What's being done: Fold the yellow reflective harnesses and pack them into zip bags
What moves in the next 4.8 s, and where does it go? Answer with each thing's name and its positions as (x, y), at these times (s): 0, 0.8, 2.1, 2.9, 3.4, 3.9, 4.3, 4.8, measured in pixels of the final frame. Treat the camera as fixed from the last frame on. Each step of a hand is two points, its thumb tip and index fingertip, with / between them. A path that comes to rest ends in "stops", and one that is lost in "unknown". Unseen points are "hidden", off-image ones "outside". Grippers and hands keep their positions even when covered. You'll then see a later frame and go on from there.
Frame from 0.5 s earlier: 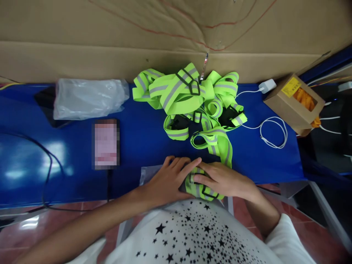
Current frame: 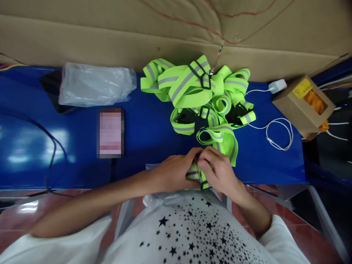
yellow reflective harness: (199, 172) (197, 168) (178, 180) (173, 162) (170, 160) stops
clear zip bag: (162, 183) (172, 188) (179, 172) (177, 155) (173, 153) stops
left hand: (200, 183)/(204, 151) (202, 185)/(203, 145) (194, 165)/(203, 150) (173, 127)/(181, 133) (168, 126)/(177, 134) (168, 129)/(177, 135) (171, 134)/(179, 136) (171, 136)/(174, 138)
right hand: (198, 160)/(199, 163) (206, 167)/(203, 148) (196, 175)/(192, 166) (205, 154)/(208, 155) (200, 148)/(202, 150) (194, 147)/(195, 148) (190, 146)/(191, 146) (187, 144)/(187, 144)

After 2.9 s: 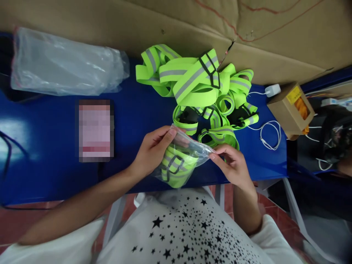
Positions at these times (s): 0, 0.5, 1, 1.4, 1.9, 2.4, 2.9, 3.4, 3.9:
yellow reflective harness: (178, 166) (175, 164) (173, 165) (175, 165) (175, 165) (173, 167) (171, 173) (175, 178) (170, 140)
clear zip bag: (181, 158) (178, 156) (176, 157) (177, 157) (176, 158) (175, 161) (173, 166) (176, 172) (179, 142)
left hand: (180, 129)/(187, 134) (176, 127)/(183, 135) (176, 131)/(183, 136) (178, 136)/(184, 137) (178, 138)/(179, 139) (174, 138)/(183, 139) (182, 147)/(183, 149) (181, 146)/(184, 152) (59, 73)/(20, 42)
right hand: (210, 156)/(213, 157) (206, 150)/(207, 152) (199, 150)/(201, 150) (196, 148)/(197, 149) (193, 147)/(193, 146) (187, 150)/(189, 146) (185, 153)/(186, 151) (188, 157)/(196, 164) (201, 148)/(198, 153)

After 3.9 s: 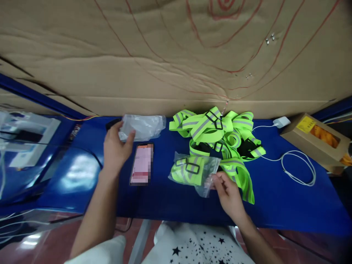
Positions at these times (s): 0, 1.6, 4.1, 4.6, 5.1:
yellow reflective harness: (188, 170) hidden (221, 169) stops
clear zip bag: (195, 172) hidden (230, 177) stops
yellow reflective harness: (207, 125) (308, 147) hidden hidden (208, 202)
left hand: (136, 134)/(126, 124) (206, 206)/(215, 220) unknown
right hand: (214, 178)/(212, 183) outside unknown

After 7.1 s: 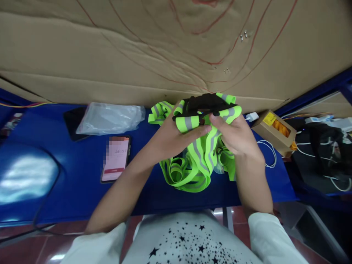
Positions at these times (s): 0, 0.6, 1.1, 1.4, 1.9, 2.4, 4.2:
yellow reflective harness: (199, 136) (190, 138) (203, 139) (194, 141) (211, 133) (200, 140) (201, 128)
left hand: (209, 126)/(210, 120) (205, 132)/(207, 122) (214, 153)/(218, 142) (210, 146)/(209, 142) (216, 160)/(224, 163) (207, 160)/(206, 155) (213, 139)/(208, 126)
right hand: (209, 117)/(201, 117) (202, 126)/(216, 86) (208, 116)/(207, 114) (194, 140)/(192, 122) (213, 115)/(215, 131) (192, 146)/(192, 124) (215, 106)/(215, 120)

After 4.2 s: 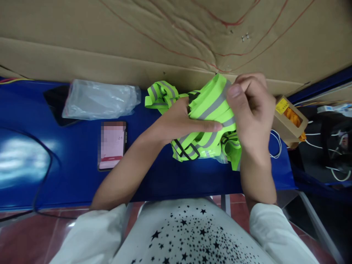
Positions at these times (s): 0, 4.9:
yellow reflective harness: (210, 114) (50, 27)
right hand: (238, 82)/(230, 104) (199, 102)/(191, 106)

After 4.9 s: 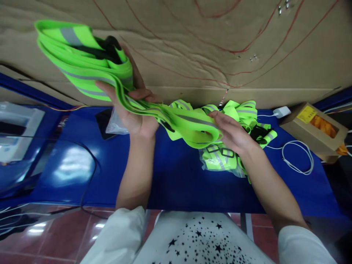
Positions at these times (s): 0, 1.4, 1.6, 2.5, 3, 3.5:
yellow reflective harness: (113, 81) (223, 133) (220, 134) (215, 182) (211, 187) (209, 202)
right hand: (212, 119)/(205, 121) (226, 117)/(224, 102) (209, 144)/(207, 115) (210, 177)/(209, 165) (207, 170)/(206, 171) unknown

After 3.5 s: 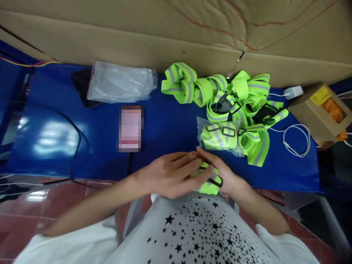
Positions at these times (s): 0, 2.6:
yellow reflective harness: (208, 178) (213, 143)
clear zip bag: (122, 83) (116, 70)
left hand: (200, 183)/(209, 175) (85, 79)/(84, 78)

